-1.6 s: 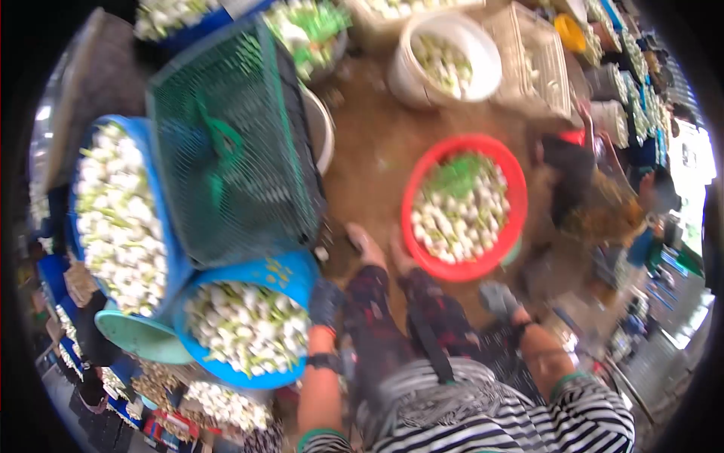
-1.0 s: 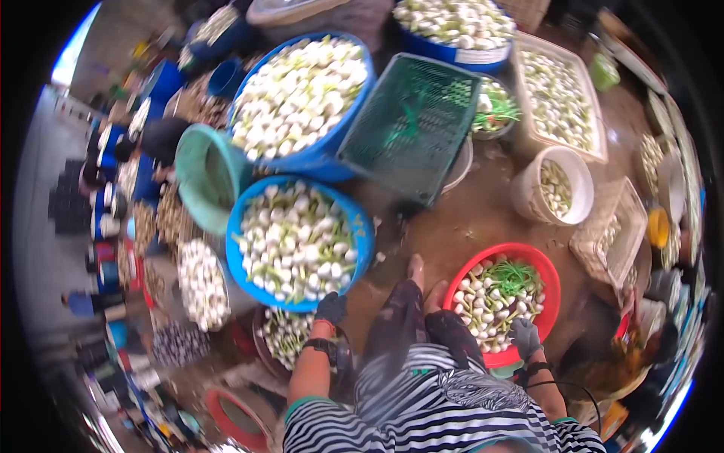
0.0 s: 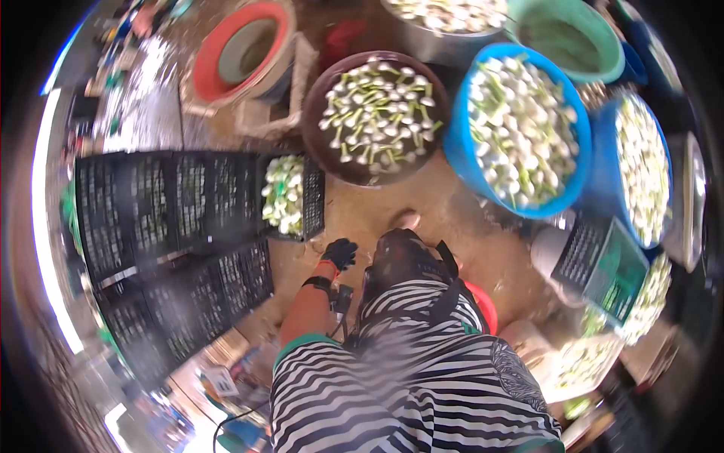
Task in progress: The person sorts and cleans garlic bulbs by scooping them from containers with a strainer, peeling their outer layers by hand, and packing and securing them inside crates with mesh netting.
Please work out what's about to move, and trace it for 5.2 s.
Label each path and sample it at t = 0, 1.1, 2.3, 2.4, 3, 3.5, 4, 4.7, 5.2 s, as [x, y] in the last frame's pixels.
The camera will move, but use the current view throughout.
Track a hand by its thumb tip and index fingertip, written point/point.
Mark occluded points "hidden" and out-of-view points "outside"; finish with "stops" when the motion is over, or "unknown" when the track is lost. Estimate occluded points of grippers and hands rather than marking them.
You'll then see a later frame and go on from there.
green plastic strainer with handle: [368, 343] [368, 343] [368, 343] [368, 343] [362, 352] [387, 397] [482, 367] [575, 369] [582, 383]
small batch of large garlic bulbs: hidden hidden [377, 348] [377, 348] [367, 354] [388, 404] [483, 375] [578, 374] [585, 386]
left hand: [354, 244]/[354, 246] [327, 281]/[323, 286] [374, 301]/[381, 299] [362, 300]/[366, 296] [365, 311]/[368, 309] [396, 383]/[402, 378] [474, 354]/[481, 348] [575, 356]/[579, 350] [591, 354]/[591, 351]
right hand: [514, 334]/[508, 335] [509, 336]/[506, 334] [353, 323]/[354, 323] [359, 318]/[360, 318] [353, 338]/[357, 336] [358, 392]/[360, 390] [444, 377]/[444, 373] [555, 379]/[553, 375] [570, 388]/[566, 386]

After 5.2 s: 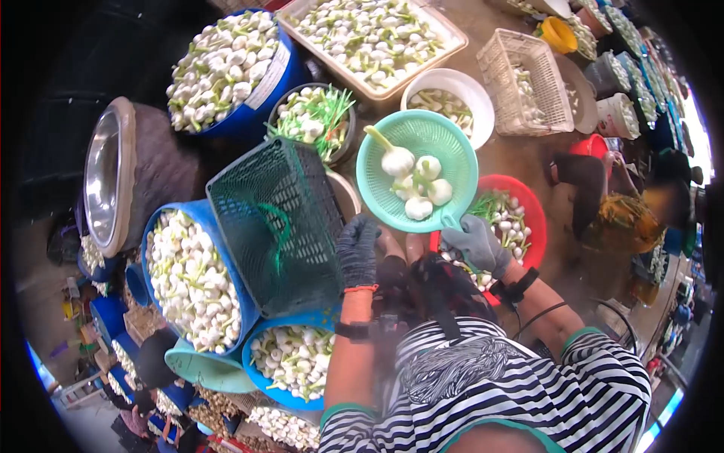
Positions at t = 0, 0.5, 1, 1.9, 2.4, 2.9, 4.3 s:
green plastic strainer with handle: [416, 170] [395, 31] [456, 66] [457, 97] [460, 104] [437, 101] [394, 76]
small batch of large garlic bulbs: [417, 181] [399, 35] hidden hidden hidden hidden hidden
scoop of wet garlic bulbs: hidden hidden hidden hidden hidden [420, 137] [376, 65]
left hand: [372, 225]/[367, 216] [353, 155]/[350, 153] [431, 110]/[422, 117] [443, 133]/[440, 137] [421, 115]/[419, 114] [392, 125]/[383, 128] [369, 67]/[335, 68]
right hand: [448, 230]/[450, 239] [422, 75]/[420, 70] [474, 98]/[473, 98] [469, 123]/[473, 126] [466, 130]/[472, 134] [435, 123]/[440, 128] [412, 118]/[408, 120]

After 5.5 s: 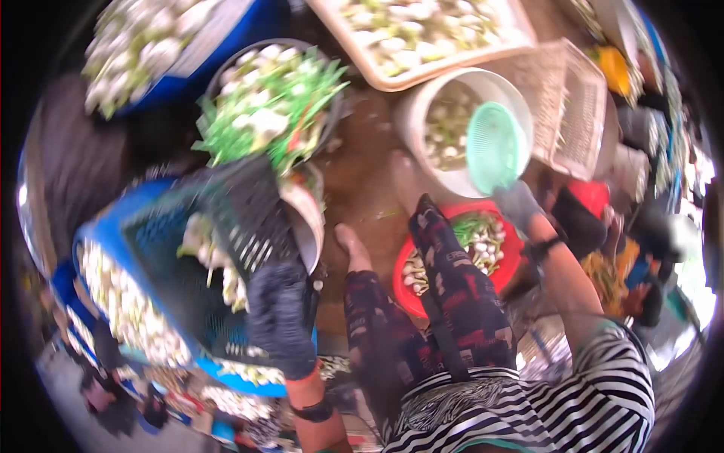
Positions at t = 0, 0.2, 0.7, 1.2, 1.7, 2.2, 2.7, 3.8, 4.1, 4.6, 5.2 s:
green plastic strainer with handle: [493, 147] [479, 132] [451, 130] [500, 156] [346, 117] [168, 183] [187, 97] [180, 207] [196, 245] stops
garlic bulb with loose skin: hidden hidden hidden hidden hidden hidden hidden [215, 330] [231, 340] [235, 371] [227, 375]
scoop of wet garlic bulbs: hidden hidden [442, 130] [495, 140] [233, 157] [232, 268] hidden hidden hidden hidden hidden
left hand: [292, 285]/[275, 265] [447, 166]/[439, 144] [435, 97]/[426, 107] [499, 140]/[481, 120] [221, 270]/[114, 274] [260, 293]/[264, 283] [223, 283]/[223, 275] [201, 336]/[205, 322] [216, 344]/[217, 331] [240, 363]/[229, 351] [216, 373]/[220, 365]
right hand: [499, 196]/[498, 198] [476, 169]/[478, 172] [463, 148]/[463, 156] [507, 185]/[503, 191] [385, 352]/[362, 326] [222, 300]/[207, 281] [207, 262]/[202, 246] [205, 297]/[184, 275] [191, 309]/[162, 291] [220, 372]/[217, 364] [203, 379]/[192, 364]

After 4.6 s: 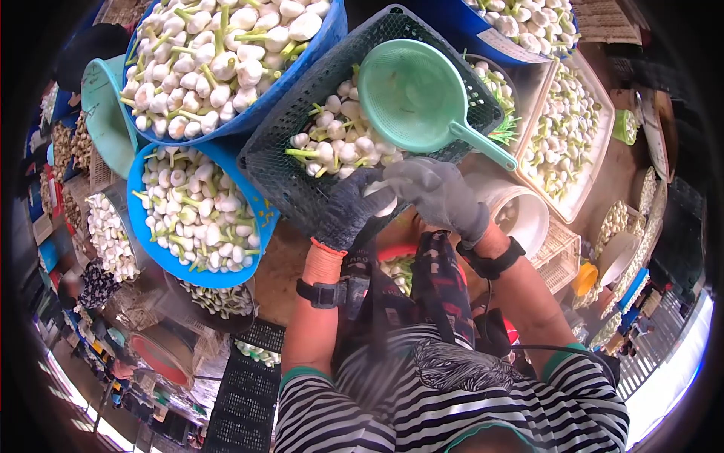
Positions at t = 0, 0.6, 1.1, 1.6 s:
garlic bulb with loose skin: [381, 198] [391, 194] [493, 249] [521, 279]
left hand: [388, 197]/[385, 179] [381, 180]/[390, 179] [483, 229]/[485, 235] [504, 275]/[512, 271]
right hand: [397, 184]/[394, 176] [470, 179]/[460, 158] [520, 243]/[521, 216] [545, 282]/[541, 276]

